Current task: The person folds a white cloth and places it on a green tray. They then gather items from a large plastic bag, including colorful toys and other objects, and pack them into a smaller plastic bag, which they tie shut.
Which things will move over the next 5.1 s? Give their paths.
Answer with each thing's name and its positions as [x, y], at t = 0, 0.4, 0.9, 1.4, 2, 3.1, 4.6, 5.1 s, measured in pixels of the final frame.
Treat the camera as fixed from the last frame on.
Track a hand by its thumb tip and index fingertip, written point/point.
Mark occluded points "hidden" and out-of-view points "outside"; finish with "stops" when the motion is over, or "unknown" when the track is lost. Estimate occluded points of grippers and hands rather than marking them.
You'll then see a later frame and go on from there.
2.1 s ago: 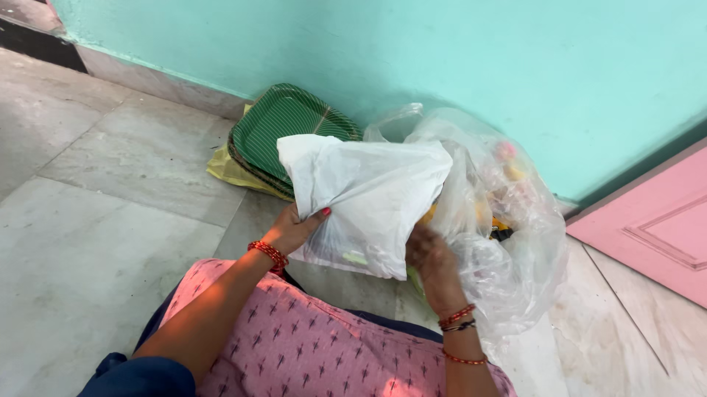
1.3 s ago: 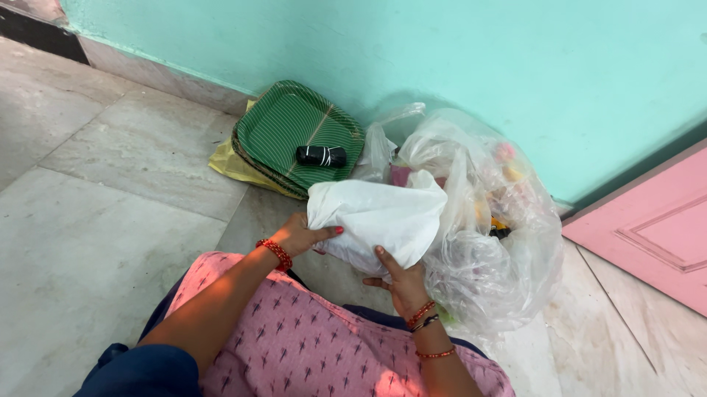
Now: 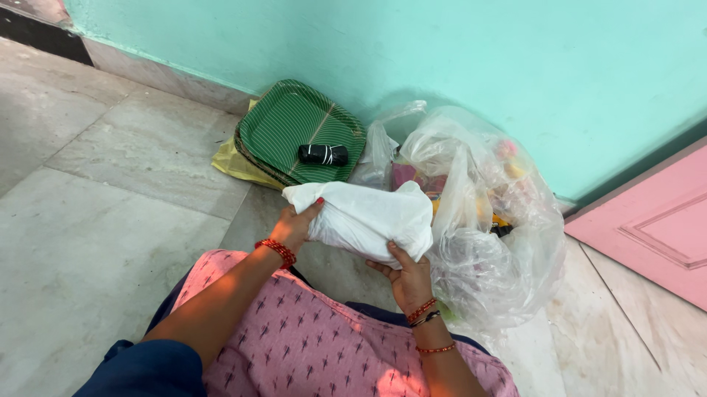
white cloth bag: [362, 221] [364, 232] [362, 232] [356, 232] [356, 240] [356, 237] [358, 263] [364, 235]
left hand: [322, 199]/[318, 203] [337, 240]/[329, 216] [328, 225]/[310, 217] [319, 202]/[317, 204] [332, 234]/[327, 219] [325, 213]/[316, 209] [340, 284]/[333, 253] [340, 212]/[316, 190]

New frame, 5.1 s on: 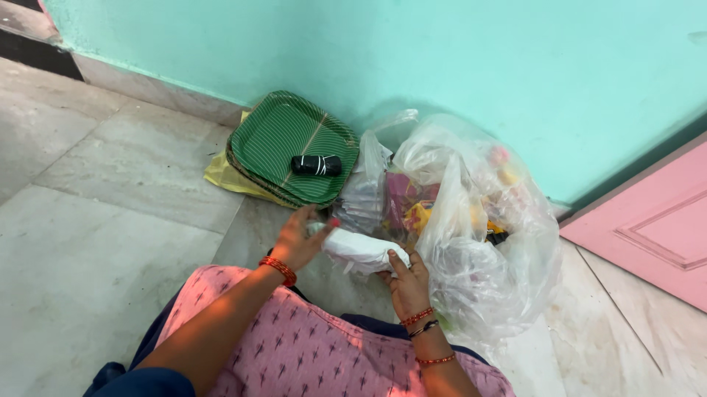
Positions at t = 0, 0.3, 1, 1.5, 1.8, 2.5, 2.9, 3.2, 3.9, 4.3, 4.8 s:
white cloth bag: [360, 248] [362, 240] [371, 203] [358, 195] [363, 197] [363, 207] [361, 216] [363, 215] [365, 209] [364, 208] [370, 216]
left hand: [336, 226]/[311, 203] [316, 230]/[316, 217] [344, 177]/[352, 187] [329, 173]/[327, 175] [342, 177]/[336, 174] [341, 182]/[336, 187] [336, 193]/[337, 184] [334, 183]/[341, 194] [343, 195]/[342, 194] [342, 188]/[344, 188] [342, 229]/[344, 209]
right hand: [392, 253]/[394, 243] [398, 249]/[403, 240] [373, 230]/[384, 215] [367, 234]/[378, 218] [380, 230]/[378, 222] [379, 246]/[384, 224] [367, 255]/[375, 234] [375, 245]/[376, 234] [384, 244]/[380, 227] [386, 235]/[380, 233] [408, 222]/[404, 222]

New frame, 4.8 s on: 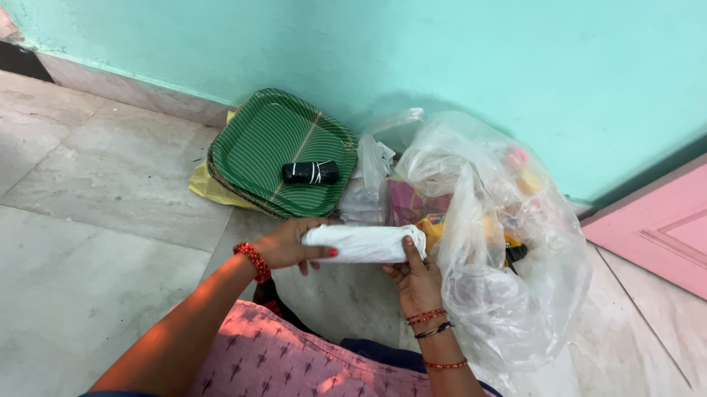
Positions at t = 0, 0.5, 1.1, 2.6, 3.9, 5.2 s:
white cloth bag: [363, 244] [337, 216] [300, 160] [281, 129] [294, 118] [294, 118]
black roll tied with white string: [310, 173] [310, 173] [310, 173] [307, 153] [316, 125] [316, 125]
large clear plastic bag of toys: [492, 240] [492, 240] [492, 240] [492, 240] [492, 240] [477, 210]
left hand: [334, 254]/[336, 227] [302, 234]/[302, 219] [266, 174]/[255, 148] [274, 148]/[252, 143] [346, 263]/[347, 231] [516, 189]/[498, 183]
right hand: [408, 241]/[405, 238] [370, 218]/[370, 208] [328, 159]/[342, 145] [316, 159]/[292, 139] [356, 269]/[355, 227] [534, 275]/[527, 255]

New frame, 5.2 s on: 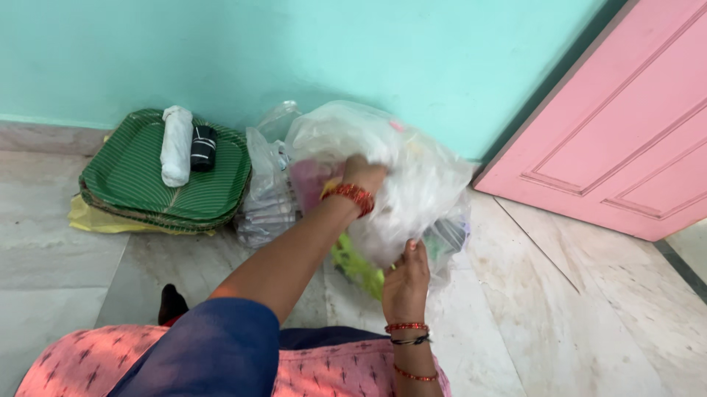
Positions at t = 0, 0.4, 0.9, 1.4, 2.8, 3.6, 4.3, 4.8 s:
large clear plastic bag of toys: [378, 196] [379, 191] [378, 200] [376, 201] [375, 208] [366, 218] [406, 231] [392, 217]
left hand: [390, 169]/[376, 167] [359, 123]/[349, 129] [364, 180]/[333, 177] [390, 181]/[368, 194] [377, 185]/[369, 172] [326, 241]/[292, 269] [484, 153]/[452, 165] [349, 153]/[371, 99]
right hand: [409, 249]/[403, 231] [396, 245]/[422, 246] [362, 258]/[399, 243] [380, 241]/[417, 239] [364, 245]/[384, 228] [476, 205]/[478, 216] [460, 235]/[498, 191] [482, 263]/[496, 225]

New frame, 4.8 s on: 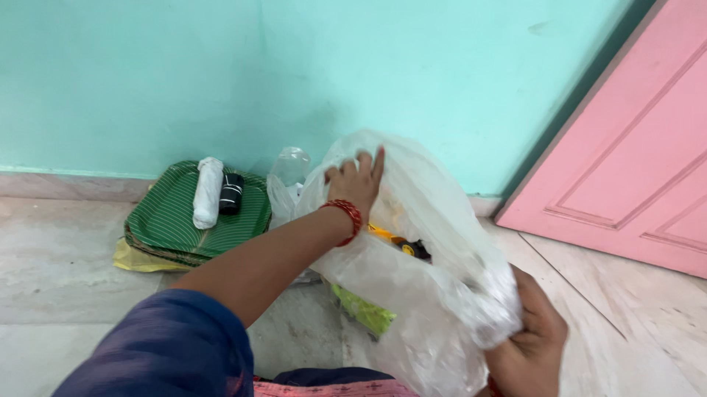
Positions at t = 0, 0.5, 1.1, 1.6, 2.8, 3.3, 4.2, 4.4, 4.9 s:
large clear plastic bag of toys: [409, 259] [417, 250] [406, 237] [393, 231] [406, 248] [402, 261] [404, 264] [405, 264] [399, 261]
left hand: [358, 201]/[375, 152] [515, 176]/[506, 171] [384, 324]/[380, 239] [397, 171]/[380, 157] [407, 202]/[417, 200] [391, 278]/[402, 267] [419, 251]/[423, 221] [418, 236]/[413, 200] [412, 236]/[407, 215]
right hand: [474, 306]/[487, 267] [449, 259]/[527, 222] [448, 236]/[468, 210] [406, 243]/[476, 210] [390, 259]/[406, 257] [414, 237]/[421, 225] [497, 250]/[506, 243] [495, 238]/[503, 233] [465, 235]/[496, 209]

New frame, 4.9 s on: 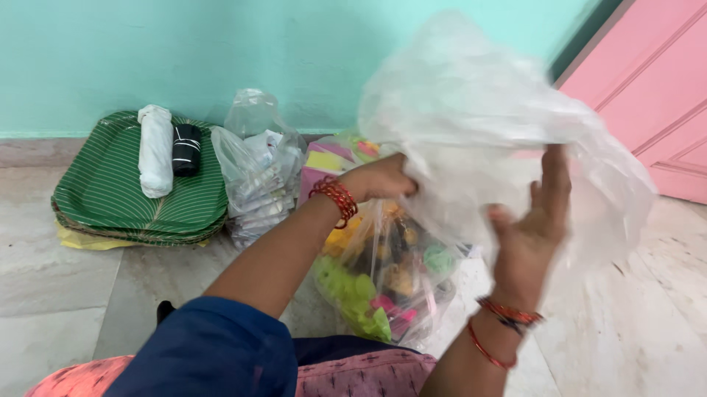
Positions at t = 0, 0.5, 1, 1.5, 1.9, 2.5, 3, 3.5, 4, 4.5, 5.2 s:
large clear plastic bag of toys: [398, 221] [396, 224] [400, 230] [394, 221] [388, 234] [387, 226] [384, 228] [383, 233] [388, 234] [388, 235] [381, 235]
left hand: [413, 191]/[406, 164] [410, 186]/[426, 179] [425, 201]/[428, 179] [367, 185]/[391, 188] [333, 180]/[343, 173] [344, 134]/[363, 72] [363, 149]/[379, 156] [399, 154]/[387, 165] [394, 199]/[408, 210] [335, 182]/[337, 175] [383, 154]/[413, 136]
right hand: [491, 203]/[534, 162] [672, 275]/[702, 264] [430, 237]/[442, 239] [431, 178]/[404, 167] [430, 189]/[408, 204] [407, 190]/[418, 191] [412, 199]/[436, 177] [480, 195]/[475, 198] [442, 214]/[419, 209] [428, 219]/[430, 206] [465, 176]/[488, 168]

